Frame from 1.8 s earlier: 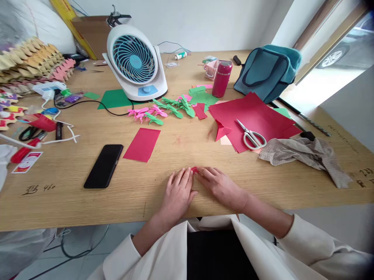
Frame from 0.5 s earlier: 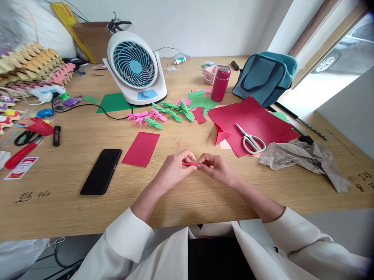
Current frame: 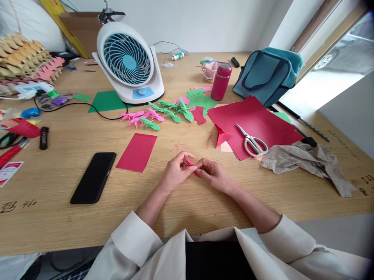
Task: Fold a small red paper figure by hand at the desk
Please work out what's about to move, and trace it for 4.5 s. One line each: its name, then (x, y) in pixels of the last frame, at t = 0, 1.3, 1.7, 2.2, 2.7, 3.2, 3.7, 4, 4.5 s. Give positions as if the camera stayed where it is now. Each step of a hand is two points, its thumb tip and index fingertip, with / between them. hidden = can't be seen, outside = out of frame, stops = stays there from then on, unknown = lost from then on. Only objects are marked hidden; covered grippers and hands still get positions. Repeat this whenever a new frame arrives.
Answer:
left hand: (196, 167)/(193, 159) (198, 167)/(193, 169) (197, 168)/(192, 171) (199, 169)/(193, 171) (194, 161)/(190, 167) (199, 166)/(195, 170) (197, 168)/(192, 172) (197, 167)/(191, 172) (197, 166)/(192, 168)

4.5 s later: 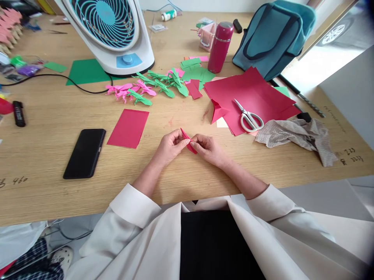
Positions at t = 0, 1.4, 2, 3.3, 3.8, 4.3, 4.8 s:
small red folded paper figure: (189, 142) (180, 137) (193, 156) (193, 161) stops
left hand: (191, 140)/(186, 143) (182, 134)/(174, 136) (194, 153)/(191, 155) (187, 162)/(194, 161) (188, 168)/(195, 164) stops
right hand: (189, 143)/(192, 148) (194, 148)/(196, 149) (199, 161)/(197, 159) (199, 165)/(197, 165) (199, 164)/(201, 170) (197, 168)/(194, 166) (199, 166)/(197, 167)

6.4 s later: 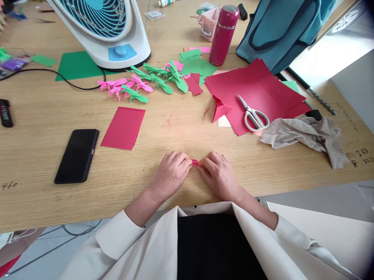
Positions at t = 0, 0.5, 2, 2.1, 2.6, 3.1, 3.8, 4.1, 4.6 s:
left hand: (191, 164)/(190, 167) (189, 162)/(189, 167) (189, 163)/(189, 167) (189, 163)/(189, 166) (189, 163)/(189, 167) (189, 162)/(191, 163) (187, 163)/(191, 163) stops
right hand: (199, 165)/(200, 168) (200, 165)/(201, 167) (206, 175)/(194, 166) (206, 174)/(194, 166) (206, 173)/(197, 169) (210, 173)/(202, 169) (205, 173)/(196, 167) (206, 174)/(198, 168) (211, 176)/(203, 169)

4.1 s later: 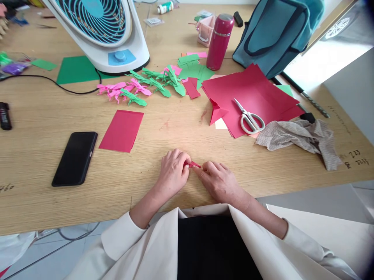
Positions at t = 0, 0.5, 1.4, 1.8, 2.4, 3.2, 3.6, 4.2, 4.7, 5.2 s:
small red folded paper figure: (192, 164) (191, 164) (183, 162) (186, 150) (188, 154) (187, 159) (190, 162) stops
left hand: (184, 165)/(189, 165) (185, 166)/(189, 162) (184, 164)/(187, 156) (181, 154)/(183, 156) (185, 158)/(183, 162) (188, 160)/(189, 158) (186, 162)/(192, 162) (186, 166)/(188, 167) stops
right hand: (204, 176)/(195, 170) (209, 177)/(200, 171) (190, 163)/(192, 167) (184, 158)/(188, 156) (185, 157)/(190, 158) (191, 165)/(188, 165) (192, 166)/(193, 168) (192, 164)/(194, 168) (191, 164)/(191, 165) (191, 164)/(190, 165)

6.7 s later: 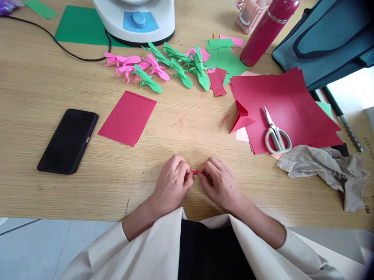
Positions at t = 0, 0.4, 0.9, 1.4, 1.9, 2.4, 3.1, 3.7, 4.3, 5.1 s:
small red folded paper figure: (196, 173) (194, 173) (196, 172) (195, 173) (201, 173) (202, 173) (201, 172) (203, 172) (203, 176) (207, 143)
left hand: (188, 172)/(189, 175) (186, 169)/(188, 175) (180, 187)/(193, 175) (183, 186)/(191, 172) (194, 193)/(197, 174) (200, 200)/(199, 172) (201, 201)/(201, 172) (199, 195)/(200, 172) (196, 175)/(199, 177) (215, 151)/(200, 158)
right hand: (203, 173)/(202, 177) (203, 173)/(200, 176) (204, 172)/(202, 176) (204, 173)/(202, 177) (212, 172)/(206, 176) (212, 173)/(207, 177) (211, 171)/(208, 176) (211, 171)/(207, 174) (210, 177)/(210, 178) (209, 146)/(208, 148)

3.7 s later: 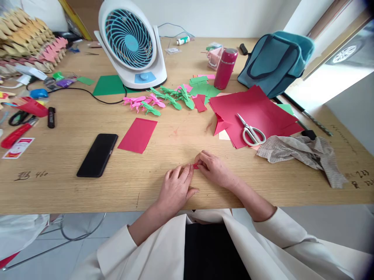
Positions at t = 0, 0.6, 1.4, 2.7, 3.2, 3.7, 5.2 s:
small red folded paper figure: (195, 166) (195, 169) (193, 142) (199, 140) (197, 141) (194, 141) (191, 143)
left hand: (196, 187)/(193, 167) (191, 170)/(192, 170) (199, 147)/(191, 155) (195, 149)/(195, 153) (194, 150)/(193, 153) (194, 148)/(192, 151) (193, 145)/(187, 147)
right hand: (201, 165)/(198, 166) (201, 170)/(201, 170) (193, 142)/(196, 147) (192, 142)/(196, 147) (192, 142)/(197, 148) (191, 140)/(195, 147) (191, 139)/(194, 142)

